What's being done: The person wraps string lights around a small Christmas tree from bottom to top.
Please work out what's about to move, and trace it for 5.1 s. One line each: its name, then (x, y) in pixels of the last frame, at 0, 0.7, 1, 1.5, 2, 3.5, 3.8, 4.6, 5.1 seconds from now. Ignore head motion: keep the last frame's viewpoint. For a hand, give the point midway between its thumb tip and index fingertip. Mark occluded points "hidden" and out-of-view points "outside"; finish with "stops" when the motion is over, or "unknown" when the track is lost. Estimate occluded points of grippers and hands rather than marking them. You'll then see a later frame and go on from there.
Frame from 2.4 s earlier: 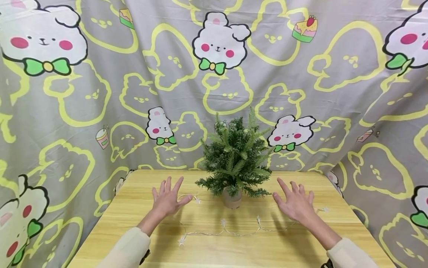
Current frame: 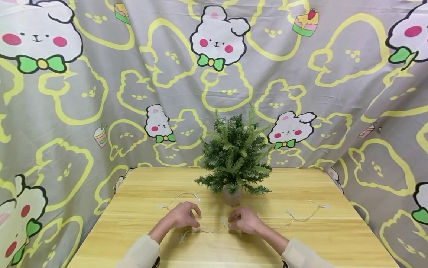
white star string lights: (226, 229) (226, 229) (226, 229) (225, 228) (227, 222) (228, 204) (230, 200) (234, 200) (233, 192)
left hand: (199, 225) (198, 232) (198, 233) (197, 227) (201, 226) (176, 208) (174, 201) (165, 200) (161, 179)
right hand: (230, 227) (231, 234) (231, 235) (236, 233) (243, 224) (276, 210) (281, 207) (299, 204) (294, 202)

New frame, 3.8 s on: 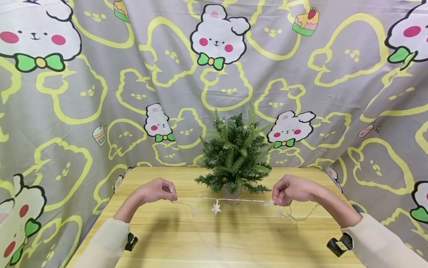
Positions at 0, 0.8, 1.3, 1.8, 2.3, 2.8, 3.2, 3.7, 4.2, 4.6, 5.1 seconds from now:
white star string lights: (231, 199) (235, 198) (234, 190) (234, 183) (241, 177) (247, 175) (256, 160) (278, 177) (299, 184) (303, 183) (305, 182)
left hand: (174, 201) (165, 199) (161, 178) (164, 161) (170, 160) (169, 169) (180, 165) (210, 176) (240, 175) (251, 181) (253, 187)
right hand: (281, 206) (299, 203) (294, 201) (289, 186) (298, 170) (303, 163) (308, 140) (314, 138) (318, 139) (320, 142) (323, 144)

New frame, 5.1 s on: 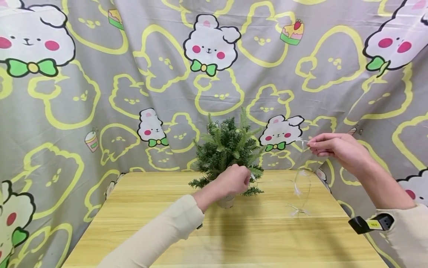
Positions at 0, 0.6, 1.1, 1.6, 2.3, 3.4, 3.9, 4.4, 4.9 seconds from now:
white star string lights: (294, 182) (292, 182) (289, 182) (285, 179) (282, 172) (275, 140) (278, 139) (281, 134) (271, 131)
left hand: (245, 188) (240, 190) (263, 185) (290, 172) (288, 162) (281, 125) (287, 127) (291, 118) (276, 122)
right hand: (310, 145) (311, 146) (305, 144) (298, 143) (299, 144) (297, 143) (298, 142) stops

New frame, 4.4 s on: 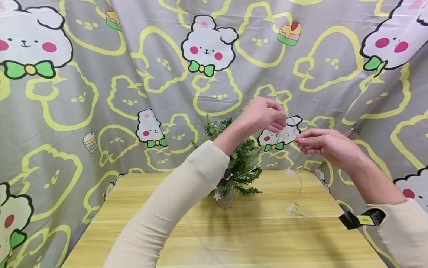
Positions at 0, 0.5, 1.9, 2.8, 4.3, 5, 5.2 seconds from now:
white star string lights: (278, 134) (269, 131) (247, 121) (249, 125) (254, 120) (249, 124) (246, 125)
left hand: (288, 118) (273, 122) (243, 106) (244, 115) (252, 111) (244, 114) (238, 115)
right hand: (300, 140) (299, 142) (288, 144) stops

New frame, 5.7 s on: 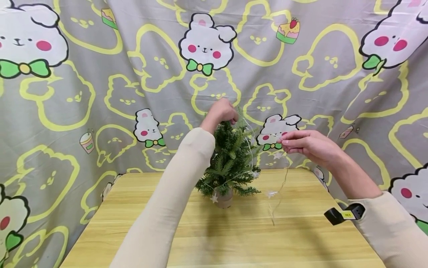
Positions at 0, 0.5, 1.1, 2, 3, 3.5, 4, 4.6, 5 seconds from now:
white star string lights: (245, 125) (249, 128) (257, 141) (255, 139) (255, 126) (247, 109) (233, 103) (221, 116) (227, 122)
left hand: (233, 120) (254, 108) (272, 136) (269, 128) (263, 114) (246, 98) (219, 89) (195, 101) (193, 119)

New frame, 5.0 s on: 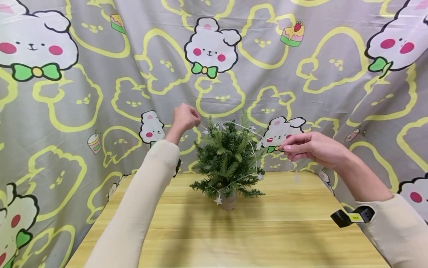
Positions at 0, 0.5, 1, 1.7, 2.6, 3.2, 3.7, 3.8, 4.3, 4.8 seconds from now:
white star string lights: (231, 124) (228, 123) (229, 123) (237, 127) (222, 119) (218, 120) (215, 127) (214, 126) (215, 132) (214, 151)
left hand: (198, 121) (202, 128) (214, 116) (233, 125) (203, 108) (187, 101) (177, 113) (177, 110) (175, 113) (176, 140)
right hand: (285, 149) (285, 148) (282, 147) (278, 147) (278, 158) (272, 151) (265, 152) (264, 149) (263, 155) (267, 171)

